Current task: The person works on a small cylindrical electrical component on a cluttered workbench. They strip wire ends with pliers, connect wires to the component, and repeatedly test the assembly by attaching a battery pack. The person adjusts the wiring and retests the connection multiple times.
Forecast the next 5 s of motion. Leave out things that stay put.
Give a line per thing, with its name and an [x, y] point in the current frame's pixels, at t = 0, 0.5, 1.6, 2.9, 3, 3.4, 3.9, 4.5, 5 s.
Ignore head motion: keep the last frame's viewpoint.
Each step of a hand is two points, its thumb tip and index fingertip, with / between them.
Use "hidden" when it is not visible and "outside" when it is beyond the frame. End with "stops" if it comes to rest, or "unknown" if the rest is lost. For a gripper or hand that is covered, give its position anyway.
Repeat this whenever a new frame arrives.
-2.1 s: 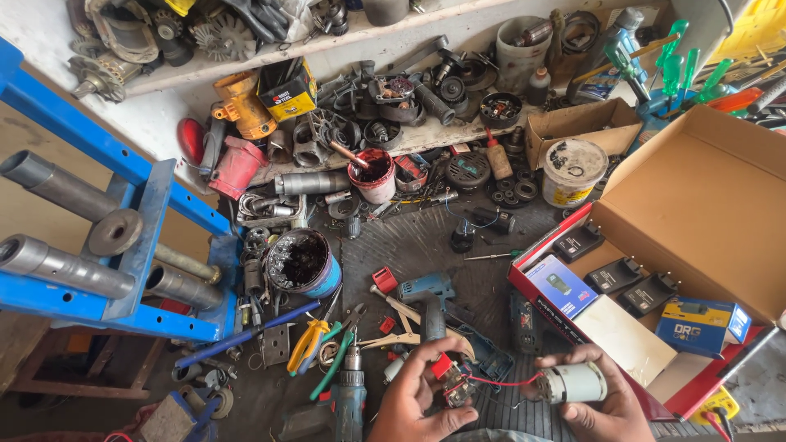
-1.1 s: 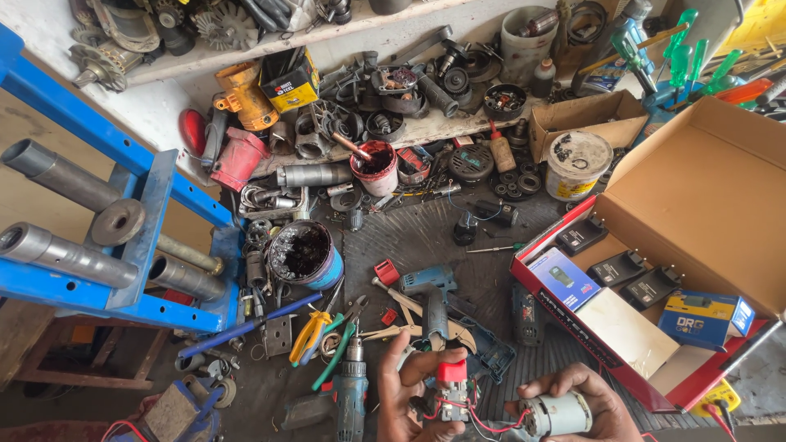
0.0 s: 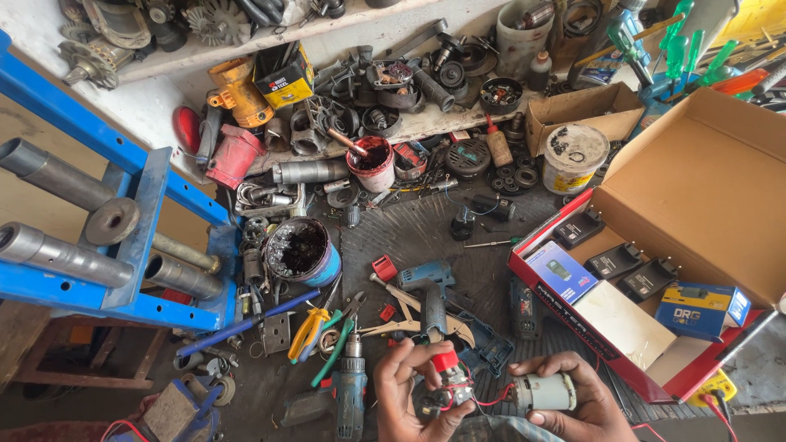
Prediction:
small grey cylindrical DC motor: [545, 393] [534, 394] [552, 405] [556, 413] [557, 414] [558, 415] [563, 434] [575, 439] outside
red trigger switch with wires: [452, 378] [469, 389] [508, 394] [506, 380] [506, 381] [507, 384] [505, 410] [514, 415] [491, 430]
left hand: [470, 401]/[408, 340] [482, 409]/[421, 345] [493, 413]/[490, 372] [510, 421]/[491, 386] [513, 425]/[491, 386] [512, 427]/[491, 389] [509, 441]/[480, 375] outside/[468, 391] outside/[424, 434]
right hand: [534, 412]/[541, 376] [525, 410]/[530, 377] [505, 419]/[530, 392] [508, 413]/[540, 402] [509, 414]/[541, 403] [511, 418]/[541, 405] [511, 429]/[541, 418] [520, 435]/[555, 425] [506, 440]/outside

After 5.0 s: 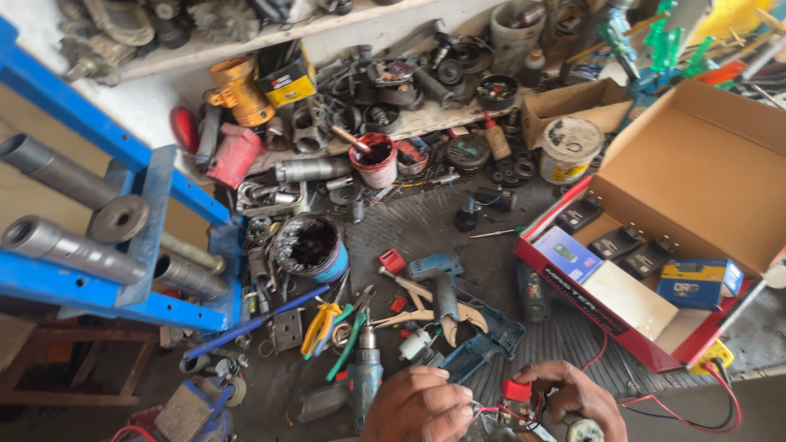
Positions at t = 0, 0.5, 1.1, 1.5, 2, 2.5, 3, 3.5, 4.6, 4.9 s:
small grey cylindrical DC motor: [583, 432] [508, 429] [493, 403] [481, 416] [471, 411] [479, 401] [496, 390] [532, 412] [519, 389] [522, 390]
red trigger switch with wires: [516, 403] [449, 396] [383, 377] [368, 398] [387, 397] [406, 396] hidden hidden hidden hidden
left hand: [470, 418]/[458, 407] [439, 415]/[448, 380] [377, 392]/[379, 360] [369, 412]/[371, 386] [384, 375]/[384, 339] [428, 402]/[414, 391] [437, 382]/[429, 376] [488, 393]/[492, 384] [517, 402]/[509, 392] [521, 402]/[511, 394]
right hand: [528, 414]/[560, 416] [485, 409]/[496, 420] [495, 422]/[492, 377] [474, 438]/[477, 395] [454, 425]/[460, 396] [463, 419]/[464, 380] [494, 411]/[478, 370] [544, 427]/[512, 397] [527, 404]/[500, 381] [532, 404]/[500, 378]

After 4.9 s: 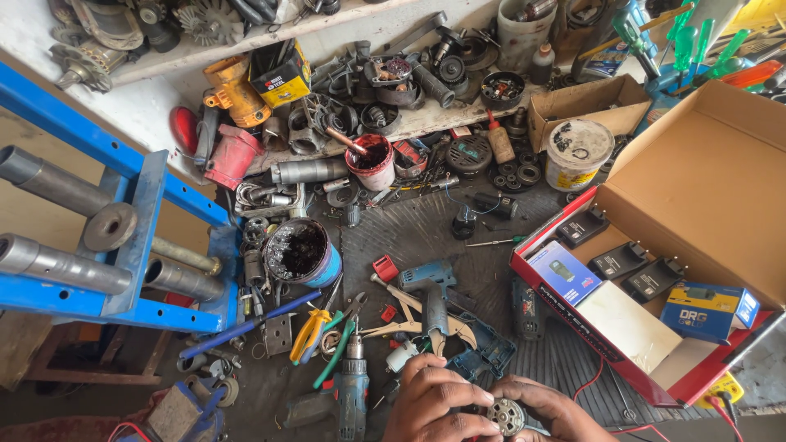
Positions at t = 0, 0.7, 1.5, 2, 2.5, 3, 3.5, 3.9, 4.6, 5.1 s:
small grey cylindrical DC motor: [506, 417] [534, 387] [551, 376] [544, 385] [538, 368] [538, 359] [543, 373] [553, 377] [539, 370] [540, 384]
red trigger switch with wires: hidden [500, 408] [525, 396] [519, 393] [512, 391] [503, 381] [509, 404] [511, 397] [498, 391] [504, 396]
black battery pack with blue wires: [463, 223] [463, 223] [463, 223] [463, 223] [435, 320] [434, 401] [433, 406] [427, 411] [439, 424] [450, 433]
left hand: [497, 436]/[488, 426] [265, 347]/[302, 289] [419, 289]/[386, 250] [492, 205]/[444, 168] [469, 336]/[452, 318] [466, 416]/[461, 398] [430, 412]/[448, 399] [430, 421]/[447, 401] outside/[448, 380] outside/[458, 380]
right hand: [514, 435]/[485, 401] [546, 407]/[519, 373] [542, 391]/[542, 358] [546, 407]/[531, 369] [524, 392]/[534, 349] [541, 391]/[530, 336] [569, 397]/[528, 351] [567, 409]/[534, 349] [552, 402]/[521, 340] [565, 410]/[523, 361]

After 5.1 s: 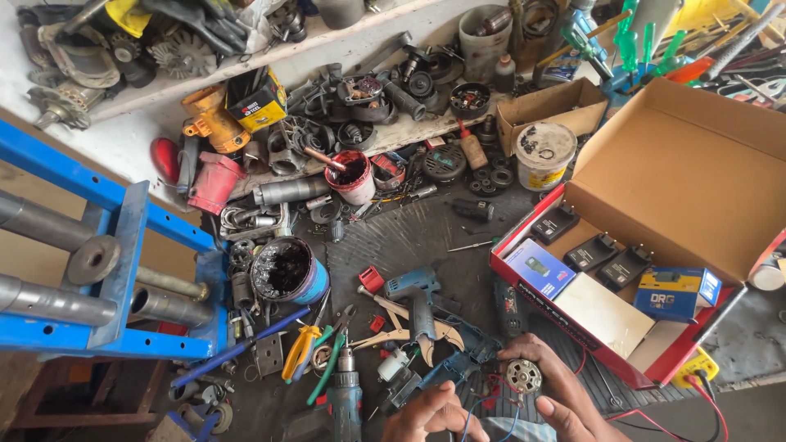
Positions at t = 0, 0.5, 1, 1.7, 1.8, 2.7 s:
small grey cylindrical DC motor: [523, 377] [526, 376] [528, 379] [521, 417] [522, 412] [522, 420]
red trigger switch with wires: [490, 393] [493, 394] [496, 398] [492, 428] stops
left hand: outside/[445, 381] outside/[448, 380] outside/[445, 377] [466, 417]/[473, 396] [466, 410]/[467, 392] [475, 417]/[470, 400]
right hand: [546, 399]/[507, 357] [550, 395]/[510, 357] [539, 394]/[508, 365] [514, 438]/[501, 400] [513, 435]/[506, 393] outside/[508, 388]

